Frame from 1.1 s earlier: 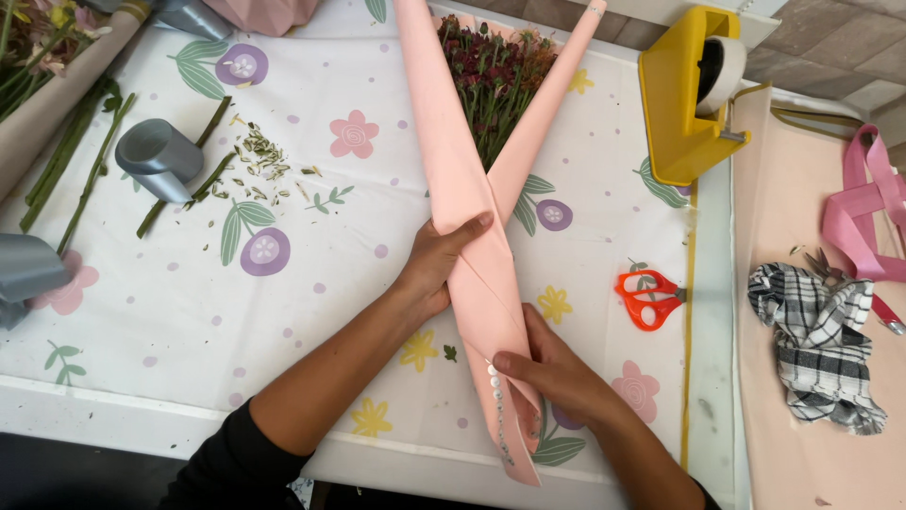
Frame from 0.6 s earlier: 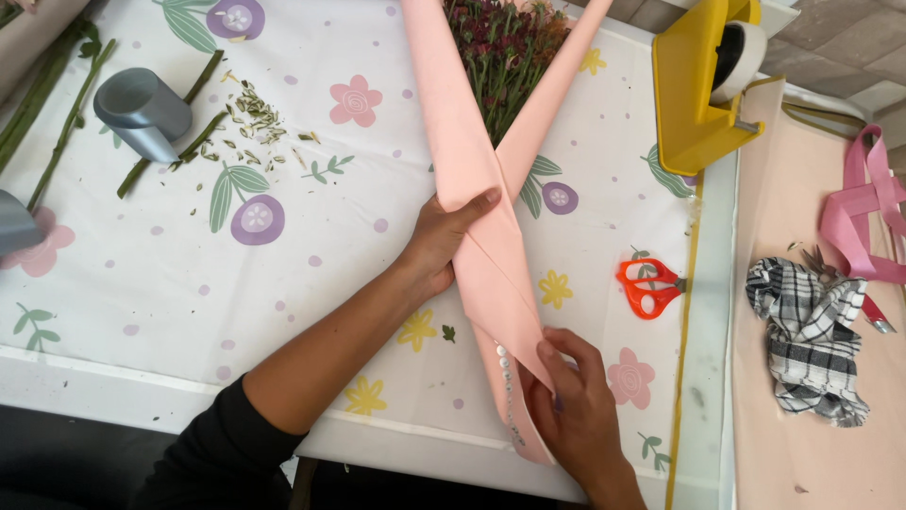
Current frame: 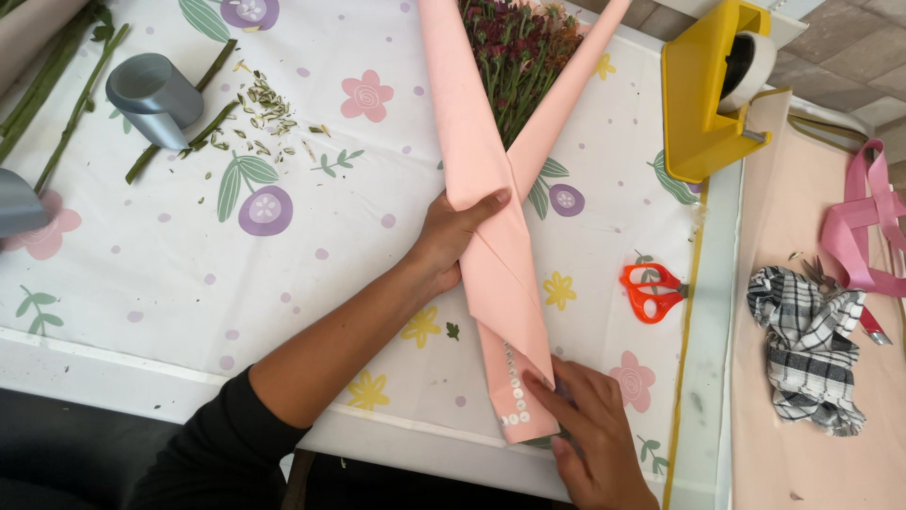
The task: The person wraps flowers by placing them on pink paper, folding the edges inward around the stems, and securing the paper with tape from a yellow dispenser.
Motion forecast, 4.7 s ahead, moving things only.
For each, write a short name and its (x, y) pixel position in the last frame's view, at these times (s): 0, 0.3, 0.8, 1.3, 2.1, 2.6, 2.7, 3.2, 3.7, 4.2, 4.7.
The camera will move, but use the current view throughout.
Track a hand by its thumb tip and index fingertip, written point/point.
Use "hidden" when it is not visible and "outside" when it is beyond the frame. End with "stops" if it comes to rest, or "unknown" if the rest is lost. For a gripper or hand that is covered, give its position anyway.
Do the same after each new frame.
flower bouquet wrapped in pink paper: (494, 190) (492, 188) (490, 188) (493, 190) (495, 196) (515, 194) (528, 210) (534, 217) (540, 215) (519, 226) (514, 222)
left hand: (508, 191)/(499, 185) (503, 184)/(496, 184) (499, 185)/(494, 184) (505, 190)/(490, 175) (506, 194)/(502, 188) (533, 221)/(510, 194) (551, 240)/(521, 198) (568, 254)/(517, 199) (573, 279)/(519, 192) (543, 223)/(508, 203) (544, 215)/(507, 194)
right hand: (556, 437)/(529, 379) (532, 396)/(538, 408) (553, 380)/(554, 363) (562, 410)/(562, 367) (497, 382)/(480, 369) (612, 253)/(583, 224) (587, 212)/(570, 186) (554, 177)/(548, 184) (547, 188)/(550, 182) (545, 191)/(534, 191) (543, 197)/(583, 174)

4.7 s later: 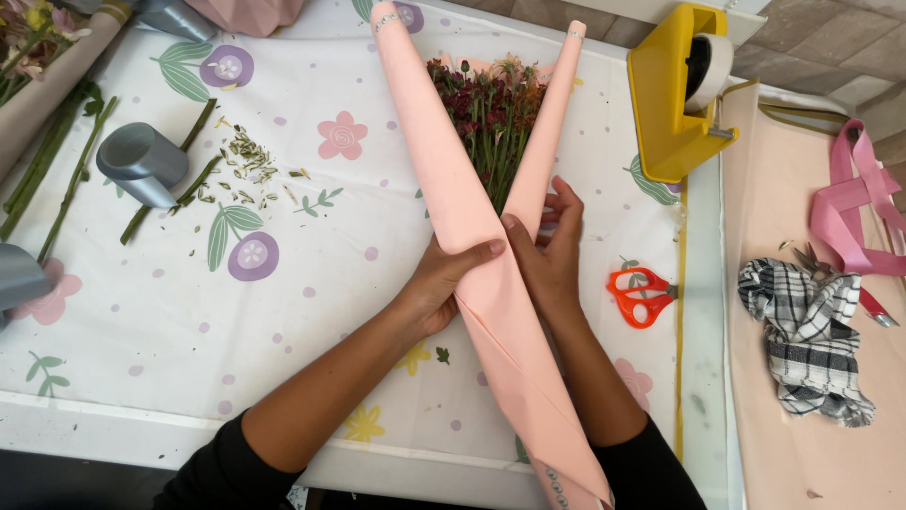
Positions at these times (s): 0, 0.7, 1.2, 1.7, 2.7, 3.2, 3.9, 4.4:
left hand: (509, 239)/(479, 219) (494, 227)/(468, 217) (503, 241)/(470, 220) (493, 241)/(469, 214) (494, 238)/(464, 212) (498, 236)/(464, 211) (500, 240)/(466, 214) (487, 242)/(466, 211)
right hand: (512, 219)/(550, 192) (503, 250)/(484, 279) (489, 263)/(509, 262) (692, 147)/(703, 147) (720, 139)/(710, 149) (715, 149)/(711, 163) (704, 170)/(704, 183) (660, 164)/(651, 174)

